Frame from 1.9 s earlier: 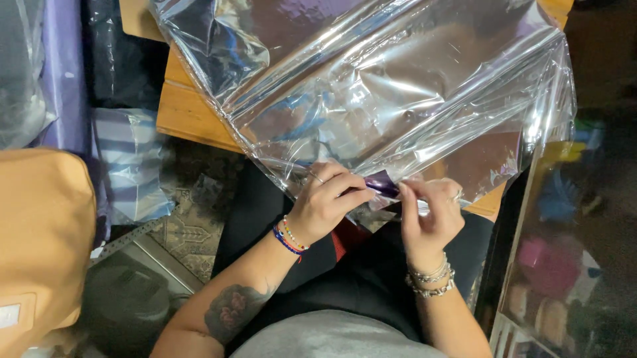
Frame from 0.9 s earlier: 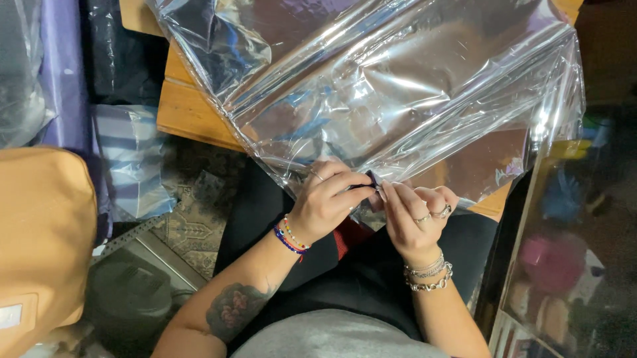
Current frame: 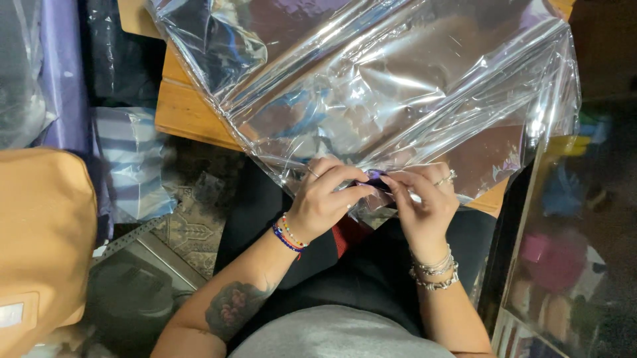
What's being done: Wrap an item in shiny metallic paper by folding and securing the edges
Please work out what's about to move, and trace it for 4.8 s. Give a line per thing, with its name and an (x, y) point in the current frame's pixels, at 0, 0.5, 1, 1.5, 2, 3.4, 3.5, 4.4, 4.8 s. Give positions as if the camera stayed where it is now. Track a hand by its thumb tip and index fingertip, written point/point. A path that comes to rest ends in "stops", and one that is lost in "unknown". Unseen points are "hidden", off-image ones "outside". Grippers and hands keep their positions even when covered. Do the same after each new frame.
right hand: (382, 175)/(390, 176) (385, 184)/(385, 179) (383, 202)/(380, 195) (381, 174)/(394, 170) (382, 182)/(384, 179) (384, 178)/(384, 176) (386, 181)/(385, 176) (377, 181)/(394, 171) (385, 180)/(387, 178)

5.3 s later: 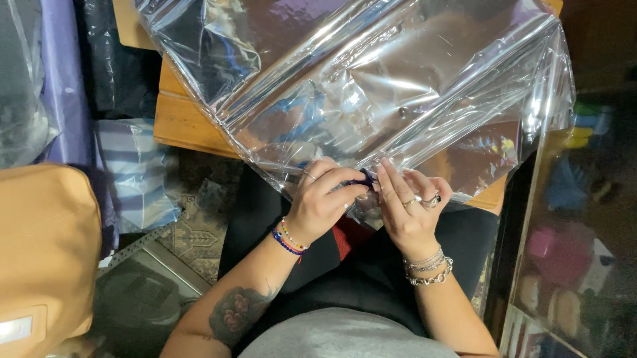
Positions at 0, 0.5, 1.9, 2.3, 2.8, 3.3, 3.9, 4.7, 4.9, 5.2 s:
right hand: (383, 187)/(379, 170) (383, 204)/(382, 198) (386, 191)/(385, 185) (388, 205)/(381, 194) (389, 203)/(382, 194) (386, 201)/(381, 196) (378, 185)/(386, 187) (388, 204)/(380, 197) (386, 205)/(382, 195) (385, 194)/(385, 187)

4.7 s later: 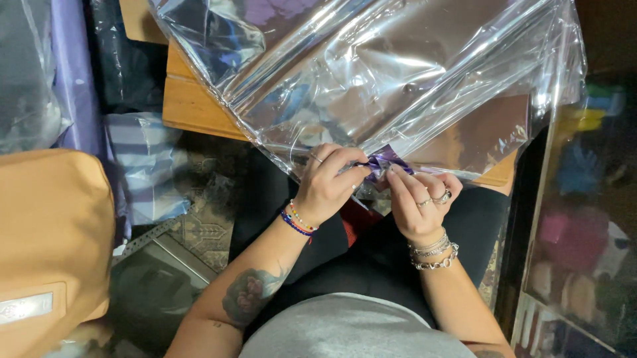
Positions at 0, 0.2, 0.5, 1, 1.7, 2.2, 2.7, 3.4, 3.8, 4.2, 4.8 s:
right hand: (396, 181)/(388, 175) (395, 181)/(390, 172) (393, 170)/(393, 164) (407, 174)/(398, 170) (389, 164)/(390, 159) (393, 169)/(392, 159) (386, 163)/(401, 152) (395, 166)/(388, 154) (394, 167)/(386, 148) (409, 165)/(396, 146) (389, 160)/(393, 159)

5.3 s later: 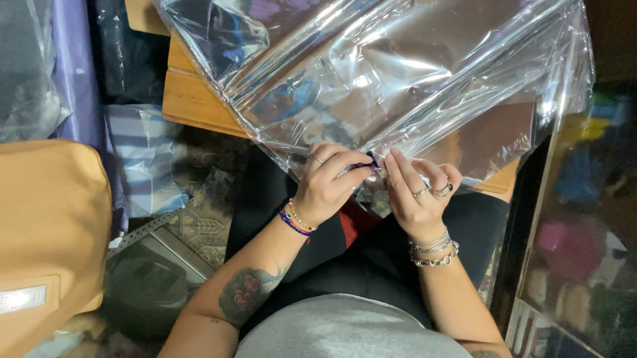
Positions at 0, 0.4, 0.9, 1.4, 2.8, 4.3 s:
right hand: (390, 174)/(387, 159) (392, 184)/(389, 176) (390, 175)/(395, 173) (381, 160)/(397, 160) (389, 186)/(387, 174) (391, 175)/(388, 168)

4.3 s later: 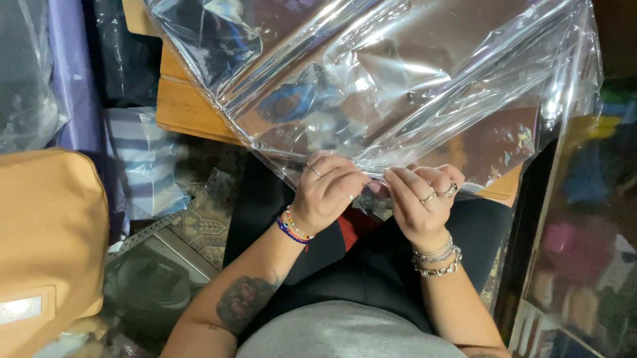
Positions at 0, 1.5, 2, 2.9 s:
silver and purple metallic wrapping paper: (376, 58) (381, 106) (389, 135) (272, 49)
left hand: (361, 177)/(365, 176) (391, 330)/(391, 302) (296, 211)/(343, 194) (298, 194)/(278, 164)
right hand: (387, 182)/(384, 176) (409, 214)/(415, 224) (472, 250)/(460, 252) outside

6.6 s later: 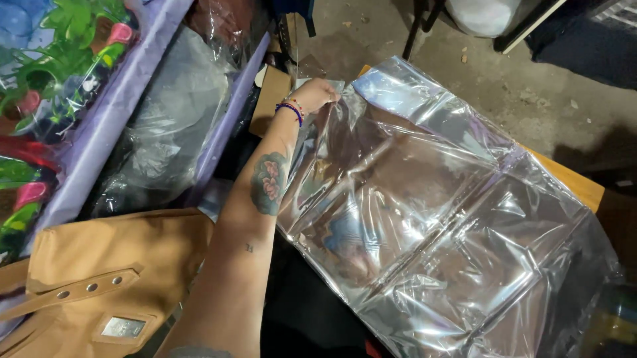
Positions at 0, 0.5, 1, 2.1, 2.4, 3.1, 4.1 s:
silver and purple metallic wrapping paper: (433, 229) (417, 228) (428, 250) (384, 184) (376, 186) (417, 236) (416, 234)
left hand: (336, 99)/(336, 100) (340, 93)/(328, 109) (374, 347)/(380, 283) (345, 291)/(350, 290) (321, 290)/(327, 285) (303, 285)/(293, 296) (296, 232)/(325, 228)

